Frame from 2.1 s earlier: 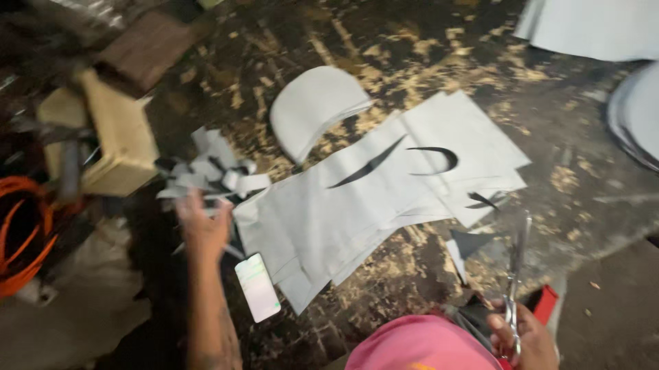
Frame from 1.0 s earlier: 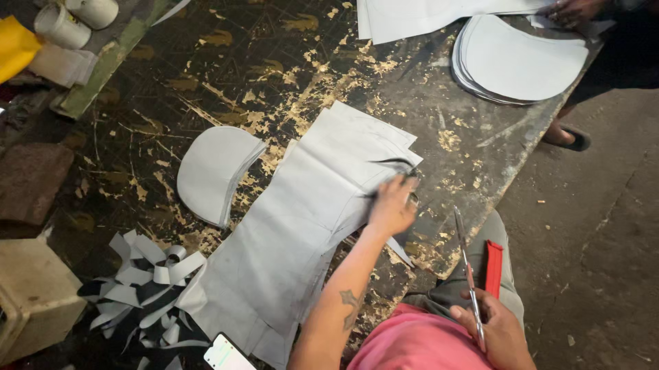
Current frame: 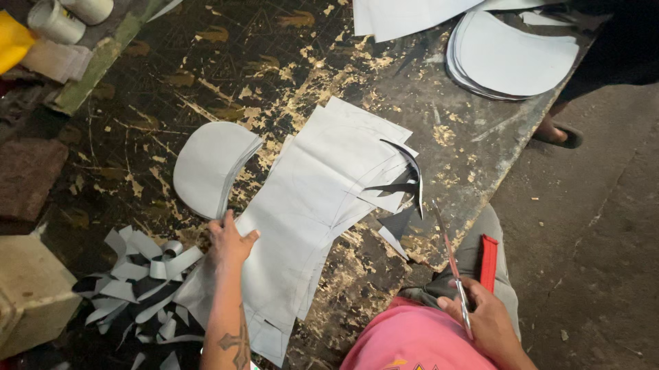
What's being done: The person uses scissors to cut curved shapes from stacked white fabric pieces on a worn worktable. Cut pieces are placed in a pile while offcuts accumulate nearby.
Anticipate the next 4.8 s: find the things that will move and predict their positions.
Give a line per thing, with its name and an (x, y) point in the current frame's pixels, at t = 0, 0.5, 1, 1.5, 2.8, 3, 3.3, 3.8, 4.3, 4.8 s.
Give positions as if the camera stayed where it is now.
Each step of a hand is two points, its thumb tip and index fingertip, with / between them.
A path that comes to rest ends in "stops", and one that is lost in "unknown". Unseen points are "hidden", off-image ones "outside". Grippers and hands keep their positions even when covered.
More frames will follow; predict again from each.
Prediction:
metal scissors: (454, 270) (449, 269) (453, 267) (457, 262) (464, 221) (446, 197) (447, 197) (440, 274) (438, 273) (442, 269)
white fabric sheet with traced curve: (285, 226) (279, 230) (275, 237) (286, 221) (374, 238) (362, 229) (352, 223) (351, 148) (349, 166) (351, 168)
left hand: (258, 233)/(228, 211) (232, 263)/(228, 255) (330, 231)/(311, 198) (334, 210)/(335, 186) (374, 294)/(369, 281) (408, 307)/(419, 290) (376, 262)/(377, 225) (388, 230)/(383, 195) (407, 234)/(383, 209) (404, 235)/(392, 217)
right hand: (441, 303)/(454, 284) (439, 304)/(451, 283) (439, 297)/(454, 280) (446, 295)/(458, 278) (428, 251)/(432, 239) (410, 232)/(413, 214) (410, 249)/(419, 220) (457, 358)/(417, 280) (433, 352)/(416, 267) (436, 347)/(419, 270)

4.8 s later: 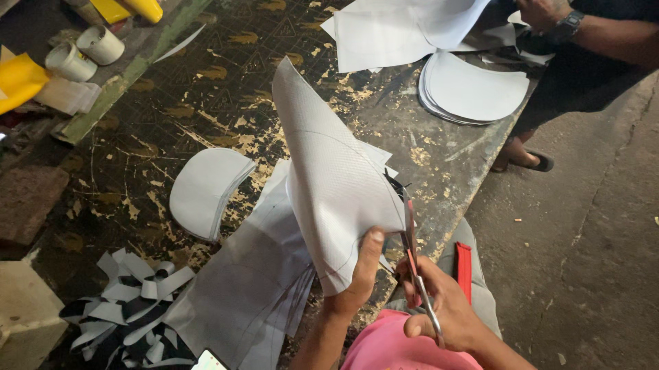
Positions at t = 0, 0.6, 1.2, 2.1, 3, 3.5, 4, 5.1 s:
metal scissors: (415, 267) (415, 269) (413, 266) (421, 262) (415, 255) (426, 257) (419, 252) (419, 263)
white fabric sheet with traced curve: (335, 183) (336, 185) (342, 180) (365, 203) (354, 203) (371, 219) (361, 220) (316, 191)
left hand: (377, 233)/(368, 220) (378, 232)/(374, 228) (374, 228)/(367, 215) (384, 256)/(381, 236) (359, 260)/(354, 231) (369, 289)/(369, 261) (349, 287)/(346, 249) (288, 249)/(282, 225)
right hand: (409, 330)/(398, 274) (410, 331)/(397, 273) (397, 324)/(402, 276) (409, 322)/(407, 274) (399, 319)/(404, 282) (420, 327)/(406, 268) (412, 321)/(408, 278) (414, 331)/(410, 284)

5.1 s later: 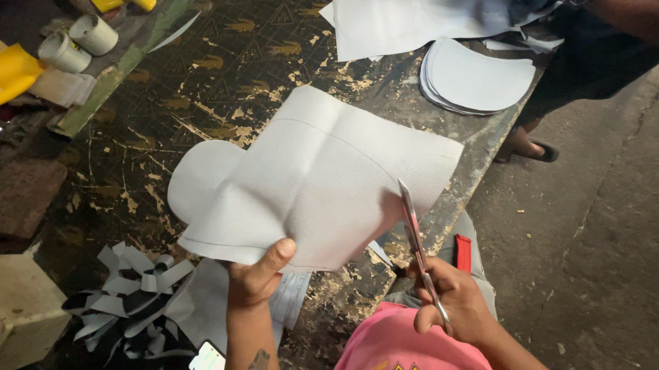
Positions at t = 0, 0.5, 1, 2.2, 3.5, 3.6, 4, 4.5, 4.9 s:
metal scissors: (420, 257) (416, 260) (421, 262) (409, 263) (410, 262) (410, 262) (408, 266) (417, 268) (417, 270)
white fabric sheet with traced curve: (314, 185) (309, 180) (335, 203) (302, 197) (316, 213) (314, 213) (300, 210) (324, 197) (325, 219)
left hand: (286, 245)/(280, 219) (273, 247)/(268, 211) (294, 254)/(294, 212) (259, 248)/(256, 206) (276, 254)/(272, 201) (277, 252)/(273, 202) (242, 256)/(248, 196) (285, 223)/(282, 180) (303, 247)/(302, 200)
right hand: (414, 326)/(410, 278) (418, 332)/(409, 282) (422, 339)/(408, 273) (407, 328)/(405, 280) (403, 328)/(403, 278) (403, 329)/(405, 279) (404, 330)/(404, 283) (417, 334)/(408, 282) (417, 341)/(405, 273)

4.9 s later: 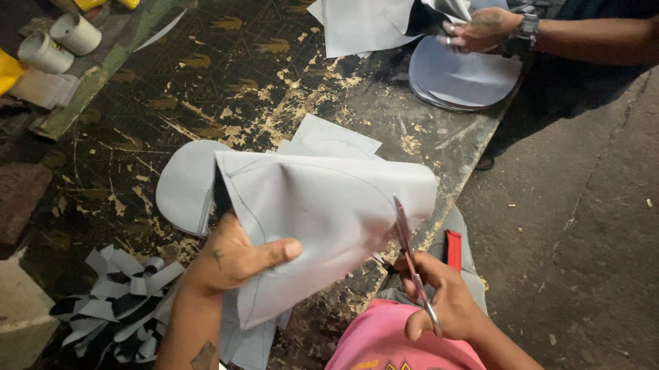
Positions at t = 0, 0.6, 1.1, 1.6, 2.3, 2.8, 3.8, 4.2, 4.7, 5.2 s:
metal scissors: (410, 264) (411, 264) (405, 262) (396, 268) (401, 290) (399, 288) (394, 283) stops
white fabric sheet with traced curve: (314, 216) (327, 218) (325, 215) (309, 224) (304, 237) (342, 225) (339, 225) (340, 230) (361, 244) (354, 247)
left hand: (292, 245)/(291, 197) (301, 252)/(293, 198) (292, 250)/(287, 206) (269, 260)/(269, 207) (250, 264)/(261, 231) (299, 248)/(291, 211) (289, 252)/(297, 208) (307, 259)/(305, 179) (317, 272)/(334, 198) (318, 276)/(336, 198)
right hand: (410, 336)/(398, 268) (404, 341)/(395, 266) (414, 334)/(396, 272) (406, 336)/(396, 281) (425, 357)/(404, 294) (419, 369)/(399, 299) (409, 356)/(403, 304) (413, 361)/(394, 293) (419, 362)/(393, 299) (411, 357)/(397, 302)

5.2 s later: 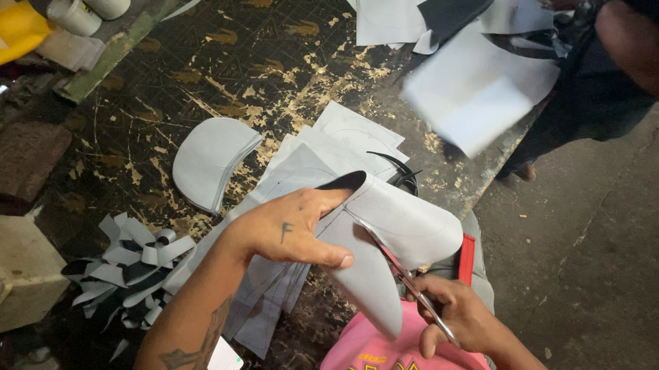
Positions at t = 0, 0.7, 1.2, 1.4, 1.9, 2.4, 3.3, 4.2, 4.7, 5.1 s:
metal scissors: (404, 276) (391, 271) (379, 268) (400, 258) (410, 262) (411, 268) (415, 271) stops
white fabric sheet with traced curve: (381, 238) (377, 260) (347, 259) (314, 215) (308, 222) (337, 243) (346, 215) stops
left hand: (343, 263)/(364, 187) (343, 277)/(372, 238) (322, 261)/(350, 216) (279, 198)/(276, 179) (289, 266)/(292, 263) (355, 259)/(359, 254) (371, 243)/(369, 242) (372, 239)/(371, 238) (376, 247)/(375, 246) (375, 245)/(371, 247)
right hand: (420, 354)/(408, 298) (413, 350)/(395, 296) (393, 335)/(394, 296) (407, 320)/(404, 287) (413, 319)/(414, 288) (411, 317)/(410, 290) (421, 335)/(410, 282) (423, 337)/(411, 281) (420, 339)/(411, 282) (420, 336)/(411, 286)

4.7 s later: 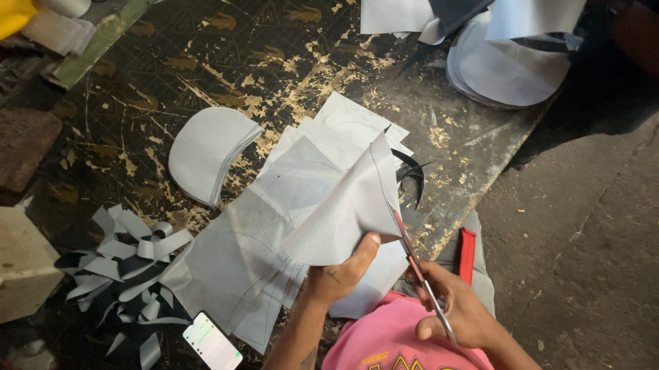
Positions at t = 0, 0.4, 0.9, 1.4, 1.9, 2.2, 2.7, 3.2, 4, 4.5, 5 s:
metal scissors: (416, 267) (414, 265) (411, 261) (413, 260) (425, 261) (431, 262) (431, 259) (429, 253) (427, 266) (431, 262) (429, 257)
white fabric sheet with traced curve: (348, 211) (347, 212) (344, 211) (342, 210) (343, 214) (357, 210) (357, 223) (357, 225) (351, 242) (359, 236) (361, 234)
left hand: (377, 242)/(376, 241) (376, 241)/(373, 242) (374, 238)/(370, 238) (372, 237)/(370, 243) (326, 238)/(330, 234) (351, 265)/(350, 262) (359, 274)/(355, 265) (364, 280)/(359, 270) (332, 263)/(331, 231) (349, 275)/(349, 243) (353, 278)/(348, 240)
right hand: (420, 334)/(408, 276) (419, 331)/(409, 280) (409, 320)/(409, 282) (405, 319)/(408, 284) (421, 323)/(423, 280) (438, 333)/(421, 274) (434, 331)/(421, 276) (419, 327)/(419, 277) (426, 339)/(421, 284) (422, 332)/(422, 280) (424, 325)/(421, 281)

